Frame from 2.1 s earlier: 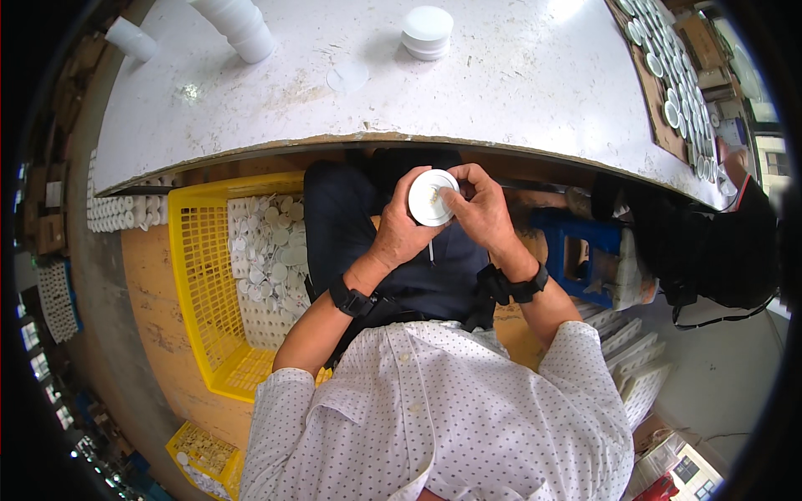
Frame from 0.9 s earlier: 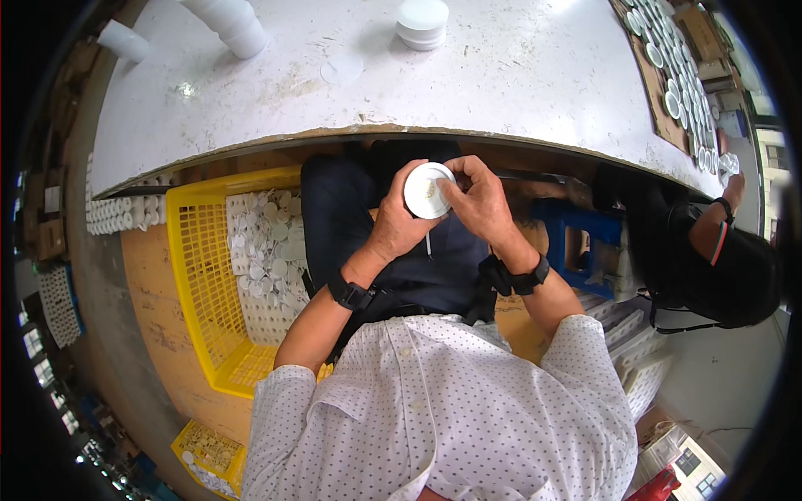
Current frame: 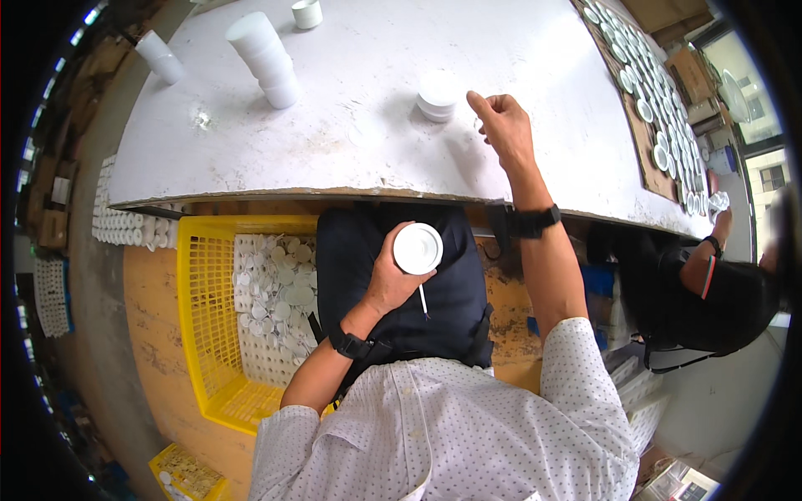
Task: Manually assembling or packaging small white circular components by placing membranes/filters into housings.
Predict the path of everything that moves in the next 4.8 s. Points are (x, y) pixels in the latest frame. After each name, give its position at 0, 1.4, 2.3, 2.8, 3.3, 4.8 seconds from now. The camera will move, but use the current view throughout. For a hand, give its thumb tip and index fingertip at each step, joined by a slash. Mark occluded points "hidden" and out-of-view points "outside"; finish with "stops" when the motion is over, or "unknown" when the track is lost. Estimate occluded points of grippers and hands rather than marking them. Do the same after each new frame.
white round housing with wire: (417, 248) (411, 229) (409, 235) (403, 238) (395, 236) (252, 248)
translucent white disc: (437, 93) (440, 220) (408, 230) (403, 233) (395, 233) (252, 247)
left hand: (430, 270)/(410, 225) (427, 259)/(410, 204) (407, 238)/(404, 210) (404, 232)/(401, 212) (392, 228)/(393, 211) (259, 257)/(238, 236)
right hand: (471, 96)/(483, 112) (458, 232)/(452, 216) (427, 262)/(418, 236) (422, 260)/(414, 240) (416, 260)/(405, 241) (411, 189)/(420, 179)

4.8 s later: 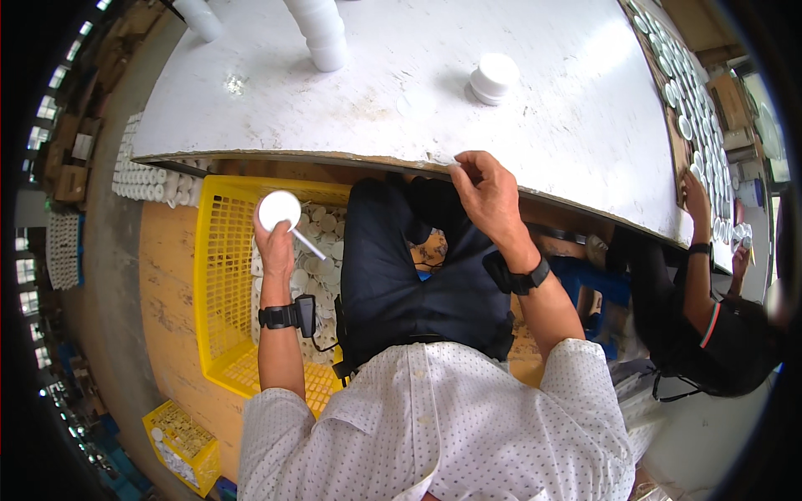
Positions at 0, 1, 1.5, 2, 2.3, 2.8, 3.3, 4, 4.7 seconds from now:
translucent white disc: (415, 103) (472, 129) (464, 198) (479, 202) (467, 220) (500, 256) (480, 231) (460, 231) (455, 253)
left hand: (285, 221)/(266, 198) (331, 235)/(334, 230) (462, 209)/(454, 193) (454, 228)/(453, 219) (443, 229)/(444, 226) (424, 238)/(432, 232) (438, 231)/(452, 234) (451, 238)/(453, 236) (434, 259)/(446, 250)
right hand: (454, 169)/(464, 161) (485, 141)/(478, 138) (484, 197)/(469, 201) (498, 203)/(485, 207) (485, 219)/(476, 224) (507, 248)/(501, 246) (482, 243)/(481, 231) (470, 231)/(462, 230) (463, 250)/(458, 237)

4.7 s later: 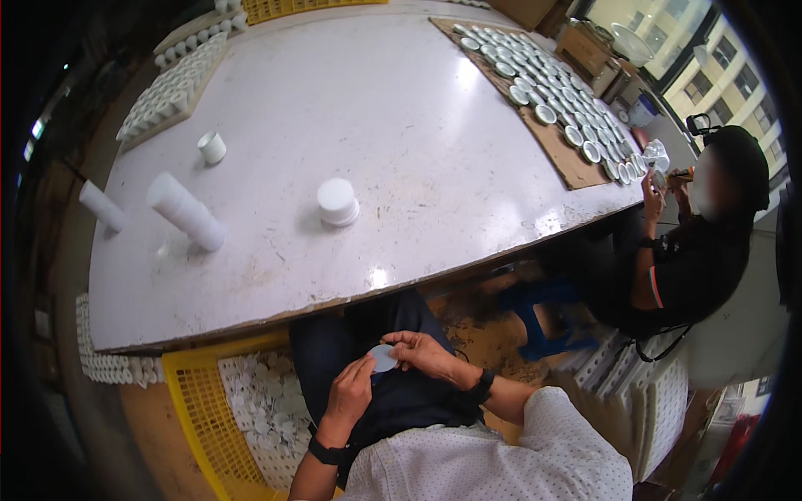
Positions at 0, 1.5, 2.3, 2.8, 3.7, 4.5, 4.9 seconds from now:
translucent white disc: (382, 358) (411, 337) (542, 160) (493, 187) (451, 241) (392, 291) (390, 303)
white round housing with wire: hidden (585, 185) (585, 185) (484, 196) (419, 257) (385, 312) (385, 320)
left hand: (369, 370)/(374, 359) (307, 350)/(288, 340) (302, 359)/(283, 352) (391, 328)/(384, 311) (428, 271)/(397, 235) (403, 312)/(367, 279) (388, 311)/(372, 288)
right hand: (391, 351)/(384, 340) (415, 341)/(418, 334) (544, 155)/(541, 154) (497, 177)/(488, 182) (455, 233)/(444, 231) (396, 288)/(396, 270) (392, 300)/(391, 284)

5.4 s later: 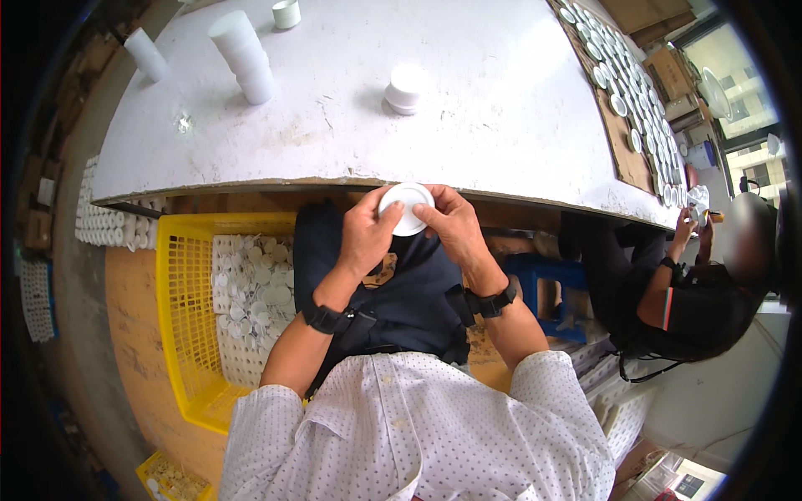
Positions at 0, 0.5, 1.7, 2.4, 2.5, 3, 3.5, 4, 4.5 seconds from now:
translucent white disc: (407, 208) (251, 277) hidden hidden hidden hidden hidden hidden hidden
white round housing with wire: (407, 209) (251, 278) hidden hidden hidden hidden hidden hidden hidden
white round housing with wire: hidden hidden (577, 120) (432, 186) (404, 210) (366, 231) (356, 243) (361, 228) (379, 222)
translucent white disc: hidden hidden hidden hidden hidden (413, 80) (413, 82) (434, 130) (384, 218)
left hand: (398, 205)/(393, 188) (251, 285)/(245, 272) (290, 256)/(293, 250) (428, 229)/(407, 197) (422, 232)/(397, 197) (385, 248)/(355, 215) (375, 259)/(348, 228) (380, 249)/(355, 210) (394, 238)/(371, 196)
right hand: (419, 202)/(422, 192) (486, 157)/(488, 153) (558, 149)/(569, 158) (461, 248)/(457, 247) (441, 268)/(440, 266) (444, 97)/(453, 112) (433, 84)/(438, 96) (447, 138)/(450, 135) (402, 210)/(402, 212)

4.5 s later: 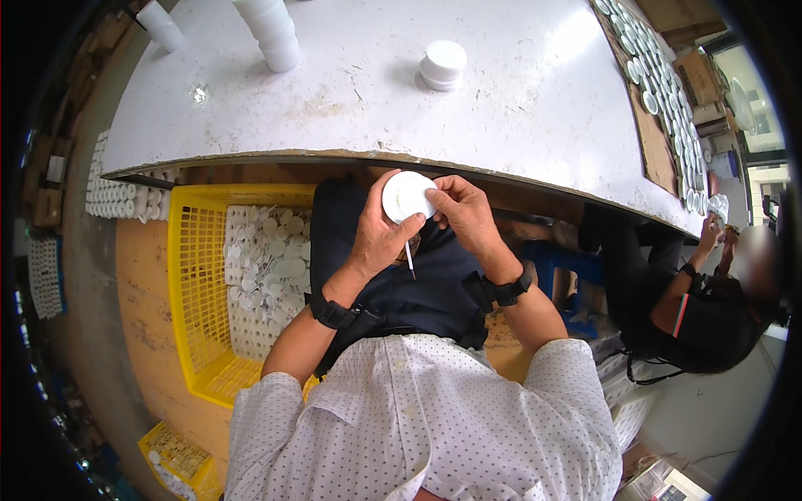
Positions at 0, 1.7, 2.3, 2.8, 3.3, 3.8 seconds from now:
white round housing with wire: (406, 199) (252, 277) hidden hidden hidden hidden
translucent white disc: (412, 195) (252, 276) hidden hidden hidden hidden
white round housing with wire: hidden (627, 137) (616, 127) (585, 135) (558, 159) (451, 203)
left hand: (421, 217)/(399, 172) (256, 277)/(248, 271) (261, 304)/(256, 298) (279, 222)/(280, 214) (387, 224)/(390, 215) (449, 227)/(438, 185)
right hand: (430, 189)/(429, 190) (569, 149)/(573, 146) (589, 124)/(591, 109) (545, 165)/(542, 154) (512, 213)/(509, 196) (433, 285)/(422, 273)

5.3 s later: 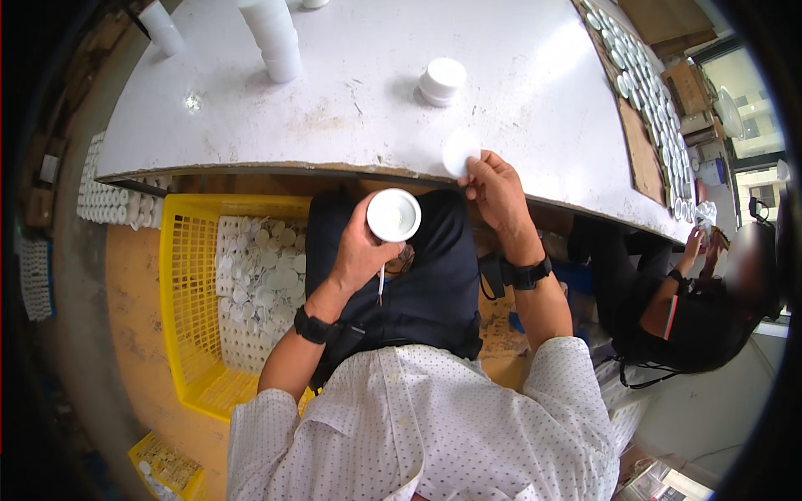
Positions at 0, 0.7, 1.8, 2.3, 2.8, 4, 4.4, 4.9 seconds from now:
white round housing with wire: (393, 215) (409, 222) (353, 225) (239, 306) hidden hidden hidden hidden
translucent white disc: (461, 153) (406, 218) (359, 223) (239, 306) hidden hidden hidden hidden
white round housing with wire: hidden hidden hidden (610, 137) (610, 137) (400, 214) (379, 235) (378, 236)
left hand: (402, 242)/(388, 196) (411, 227)/(397, 195) (347, 212)/(351, 204) (239, 305)/(239, 302) (248, 308)/(245, 304) (420, 233)/(403, 198) (395, 252)/(378, 220) unknown
right hand: (473, 157)/(467, 161) (415, 214)/(426, 211) (409, 222)/(416, 224) (544, 163)/(542, 164) (573, 142)/(573, 125) (423, 298)/(410, 286) (466, 75)/(475, 92) (471, 79)/(475, 92)

